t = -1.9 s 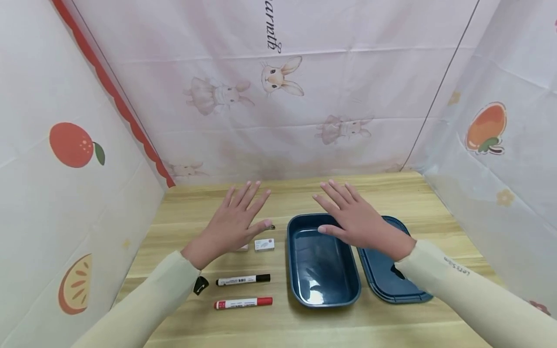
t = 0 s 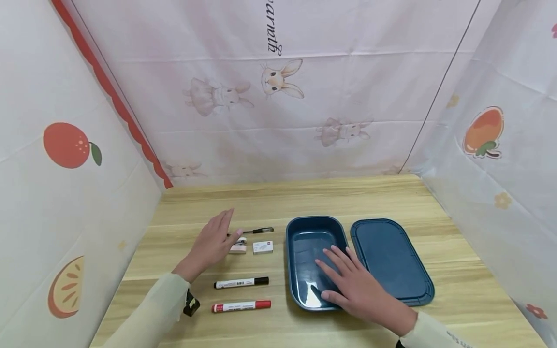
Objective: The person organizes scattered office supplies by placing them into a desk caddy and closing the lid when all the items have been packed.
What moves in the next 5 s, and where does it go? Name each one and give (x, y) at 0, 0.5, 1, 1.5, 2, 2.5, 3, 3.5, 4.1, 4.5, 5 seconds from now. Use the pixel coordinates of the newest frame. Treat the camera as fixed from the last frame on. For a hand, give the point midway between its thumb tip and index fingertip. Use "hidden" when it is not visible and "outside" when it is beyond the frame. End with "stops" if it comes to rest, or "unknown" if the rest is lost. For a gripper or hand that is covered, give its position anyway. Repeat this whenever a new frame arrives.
thin black gel pen: (248, 232) (248, 232) (248, 232) (248, 232) (247, 233) (247, 232) (247, 231) (244, 229) (242, 221) (254, 219) (270, 222)
left hand: (234, 218) (229, 222) (224, 226) (225, 235) (224, 237) (226, 237) (225, 235) (224, 230) (221, 224) (230, 222) (244, 225)

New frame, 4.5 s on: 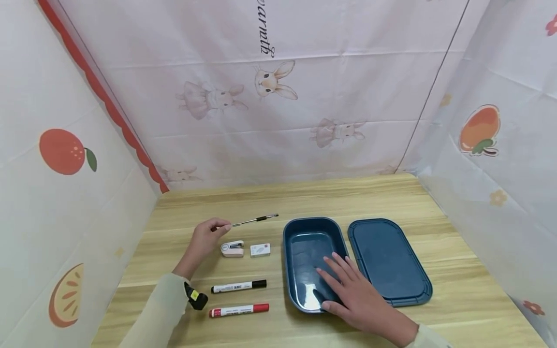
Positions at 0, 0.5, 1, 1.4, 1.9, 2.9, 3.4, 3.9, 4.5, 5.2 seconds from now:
thin black gel pen: (250, 221) (265, 224) (282, 227) (291, 226) (296, 229) (301, 231) (304, 231) (308, 235) stops
left hand: (226, 225) (240, 228) (257, 230) (268, 227) (274, 229) (283, 228) (287, 229) (290, 233) (290, 235) (301, 232)

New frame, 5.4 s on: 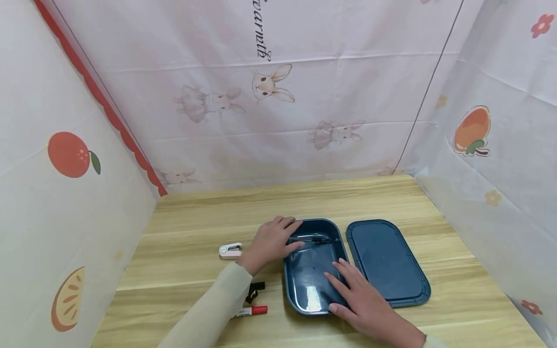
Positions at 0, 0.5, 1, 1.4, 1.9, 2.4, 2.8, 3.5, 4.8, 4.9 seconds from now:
small pink and white stapler: (231, 251) (231, 251) (231, 251) (231, 251) (231, 251) (231, 251) (231, 252) (230, 251) (246, 232) (249, 229)
left hand: (299, 232) (287, 232) (265, 231) (249, 233) (236, 238) (225, 250) (225, 251) (224, 251) (238, 232) (240, 231)

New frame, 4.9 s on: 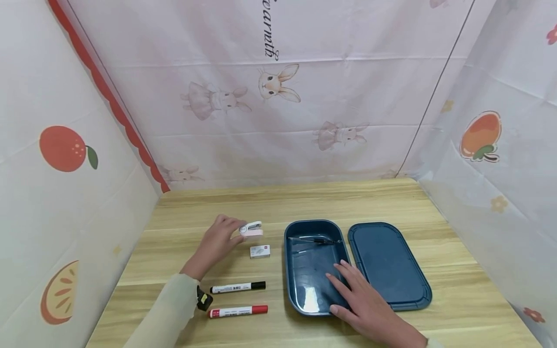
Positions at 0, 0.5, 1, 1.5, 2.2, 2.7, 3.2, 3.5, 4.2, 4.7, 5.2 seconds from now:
small pink and white stapler: (252, 229) (269, 226) (285, 227) (295, 234) (301, 244) (300, 249) (300, 251) stops
left hand: (243, 230) (261, 227) (277, 227) (287, 233) (295, 242) (294, 247) (294, 251) (294, 252) (296, 250) (298, 250) (309, 234)

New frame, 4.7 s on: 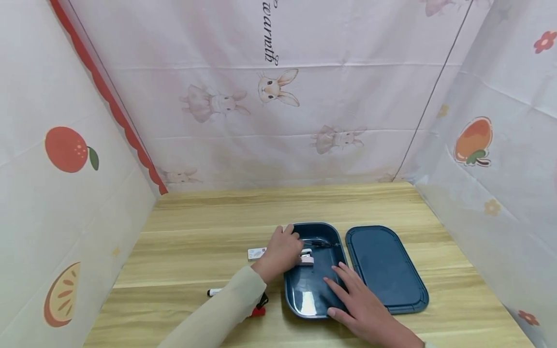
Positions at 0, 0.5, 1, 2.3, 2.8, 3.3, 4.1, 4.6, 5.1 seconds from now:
white rectangular eraser: (258, 253) (258, 253) (258, 253) (258, 253) (258, 253) (258, 253) (261, 243) (275, 239) (297, 238)
left hand: (297, 253) (308, 237) (295, 233) (247, 253) (248, 255) (249, 255) (251, 246) (264, 242) (287, 240)

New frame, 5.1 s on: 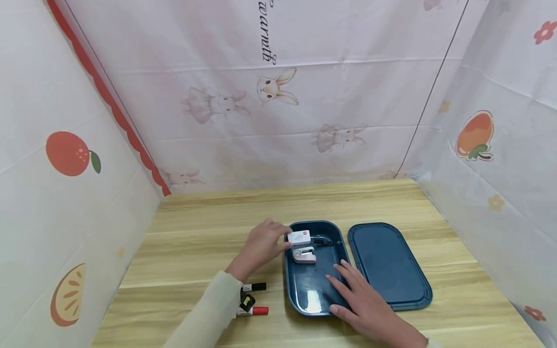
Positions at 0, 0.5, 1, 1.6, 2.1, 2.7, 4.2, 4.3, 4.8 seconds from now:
white rectangular eraser: (298, 237) (318, 241) (326, 249) (329, 254) (329, 254) stops
left hand: (289, 239) (306, 242) (316, 250) (318, 254) (318, 257) (323, 250) (286, 255) (281, 256) (260, 261)

